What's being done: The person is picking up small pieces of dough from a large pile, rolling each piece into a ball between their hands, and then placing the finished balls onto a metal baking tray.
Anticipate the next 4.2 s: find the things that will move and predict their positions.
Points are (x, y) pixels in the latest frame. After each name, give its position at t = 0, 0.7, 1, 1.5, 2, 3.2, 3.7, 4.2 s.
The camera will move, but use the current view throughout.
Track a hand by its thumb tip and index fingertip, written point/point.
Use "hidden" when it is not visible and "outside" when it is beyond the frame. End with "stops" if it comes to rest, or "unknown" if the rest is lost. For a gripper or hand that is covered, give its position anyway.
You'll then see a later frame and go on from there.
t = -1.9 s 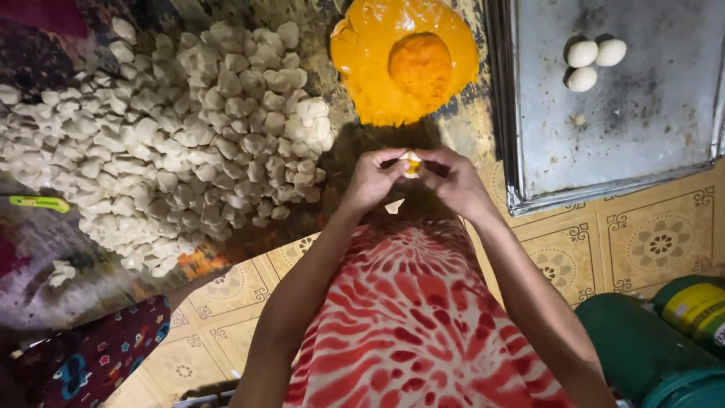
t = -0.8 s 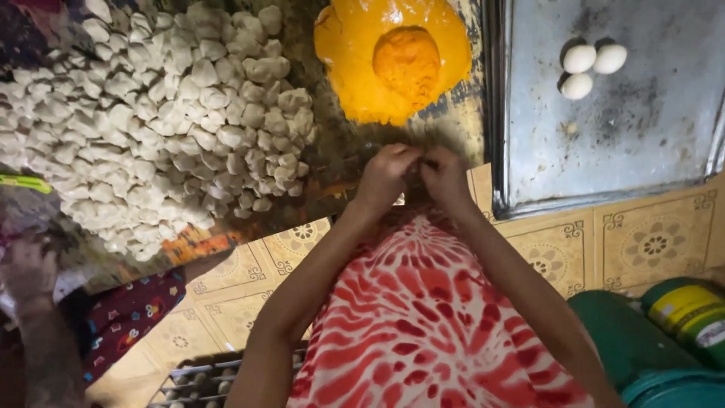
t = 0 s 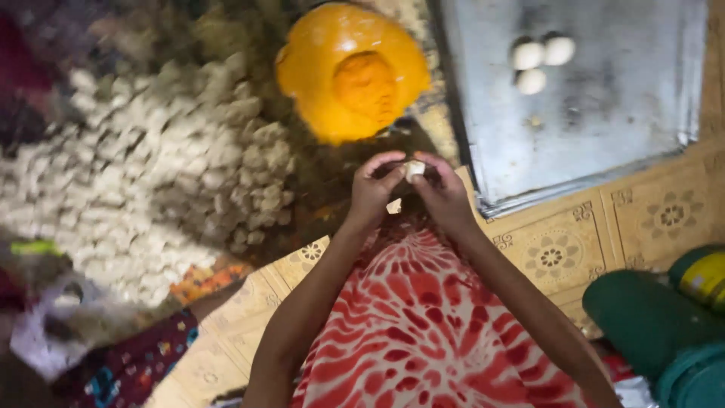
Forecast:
small white dough piece: (413, 170) (558, 61) (555, 78) stops
small white dough piece: hidden hidden hidden (287, 174) (340, 197) (355, 184) (374, 177) (378, 178)
left hand: (405, 168)/(402, 153) (548, 94)/(550, 35) (358, 148)/(346, 126) (294, 188)/(275, 180) (346, 207)/(341, 196) (357, 189)/(352, 172) (375, 180)/(375, 167) (386, 198)/(372, 166)
right hand: (412, 178)/(417, 155) (562, 59)/(579, 52) (575, 114)/(579, 96) (374, 166)/(370, 156) (345, 154)/(356, 151) (355, 188)/(347, 175) (382, 179)/(375, 173) (380, 186)/(382, 174)

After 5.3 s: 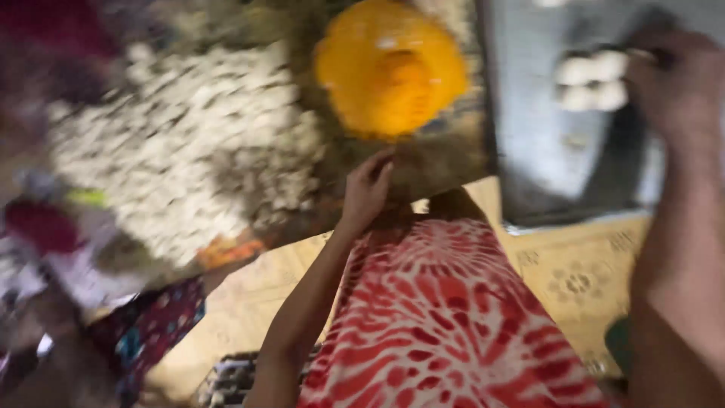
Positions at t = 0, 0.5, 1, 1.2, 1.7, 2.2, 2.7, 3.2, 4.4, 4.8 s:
small white dough piece: hidden (337, 125) (365, 204) (369, 178) (395, 173) (391, 185) (407, 184) (415, 180) (651, 100) (647, 98)
left hand: (390, 166)/(392, 152) (330, 135)/(329, 133) (364, 212)/(360, 201) (367, 183)/(362, 174) (396, 187)/(392, 170) (389, 196)/(388, 178) (401, 190)/(407, 178) (413, 207)/(408, 176) (419, 181)/(425, 170) (312, 158)/(302, 144)
right hand: (633, 68)/(624, 52) (417, 181)/(418, 181) (375, 152)/(383, 151) (382, 169)/(387, 178) (387, 185)/(386, 170) (380, 200)/(376, 185) (408, 188)/(409, 185) (413, 195)/(414, 177) (647, 92)/(655, 87) (423, 189)/(429, 184)

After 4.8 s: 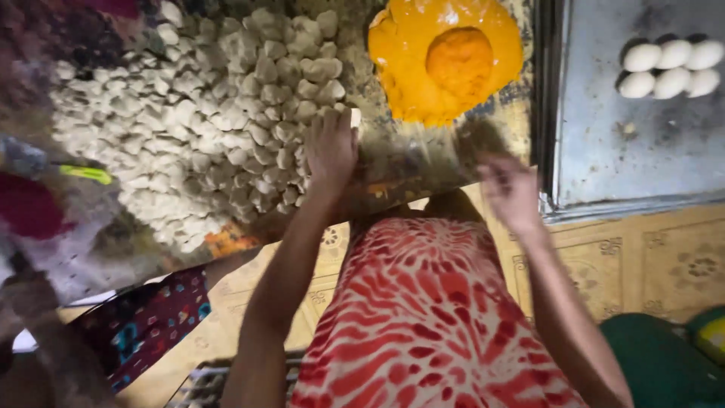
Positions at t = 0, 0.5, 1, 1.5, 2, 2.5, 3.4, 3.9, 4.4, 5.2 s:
small white dough piece: (352, 117) (395, 175) (409, 152) (403, 149) (433, 162) (446, 154) (452, 155) outside outside outside
small white dough piece: hidden hidden hidden hidden hidden hidden hidden hidden (353, 123) (409, 166)
left hand: (356, 129)/(347, 113) (399, 185)/(395, 168) (411, 153)/(406, 149) (406, 156)/(402, 144) (433, 166)/(431, 154) (450, 159)/(448, 146) (450, 156)/(450, 128) (554, 140)/(555, 119) (360, 136)/(354, 135) (415, 172)/(411, 163)
right hand: (477, 164)/(482, 159) (429, 129)/(437, 113) (452, 139)/(449, 133) (417, 186)/(404, 162) (437, 169)/(433, 157) (446, 163)/(449, 148) (474, 153)/(476, 141) outside unknown

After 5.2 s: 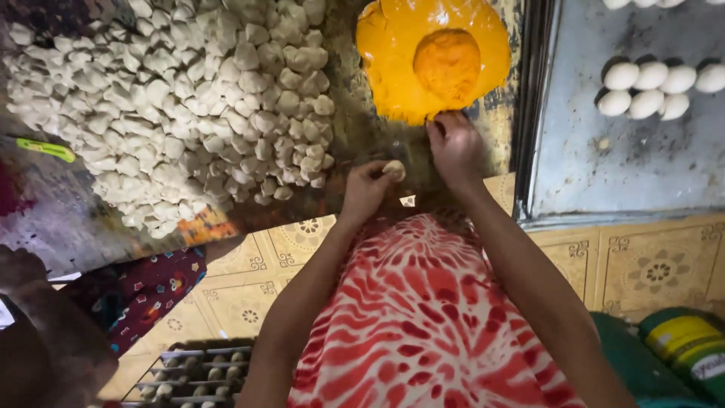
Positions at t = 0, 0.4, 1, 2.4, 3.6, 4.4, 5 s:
small white dough piece: (394, 171) (420, 142) (420, 171) (431, 166) hidden (690, 114) (690, 114)
small white dough piece: hidden hidden hidden hidden hidden (376, 196) (400, 147)
left hand: (399, 177)/(396, 168) (429, 150)/(425, 144) (419, 179)/(420, 157) (433, 182)/(429, 145) (339, 144)/(340, 134) (380, 199)/(374, 185) (401, 149)/(396, 142)
right hand: (425, 132)/(432, 130) (435, 166)/(426, 144) (421, 181)/(422, 165) (436, 171)/(437, 165) (661, 154)/(655, 145) (398, 137)/(401, 131) (419, 180)/(401, 171)

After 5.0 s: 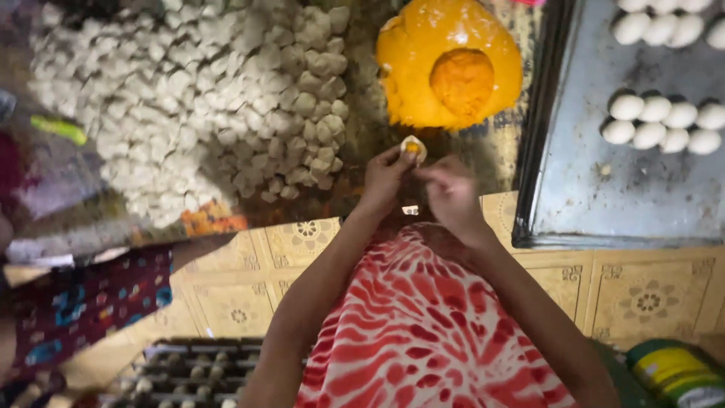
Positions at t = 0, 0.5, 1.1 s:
small white dough piece: (413, 150) (423, 166) (441, 173)
left hand: (414, 151)/(409, 145) (423, 178)/(423, 155) (446, 175)/(451, 163)
right hand: (431, 182)/(415, 172) (424, 171)/(428, 152) (446, 169)/(441, 167)

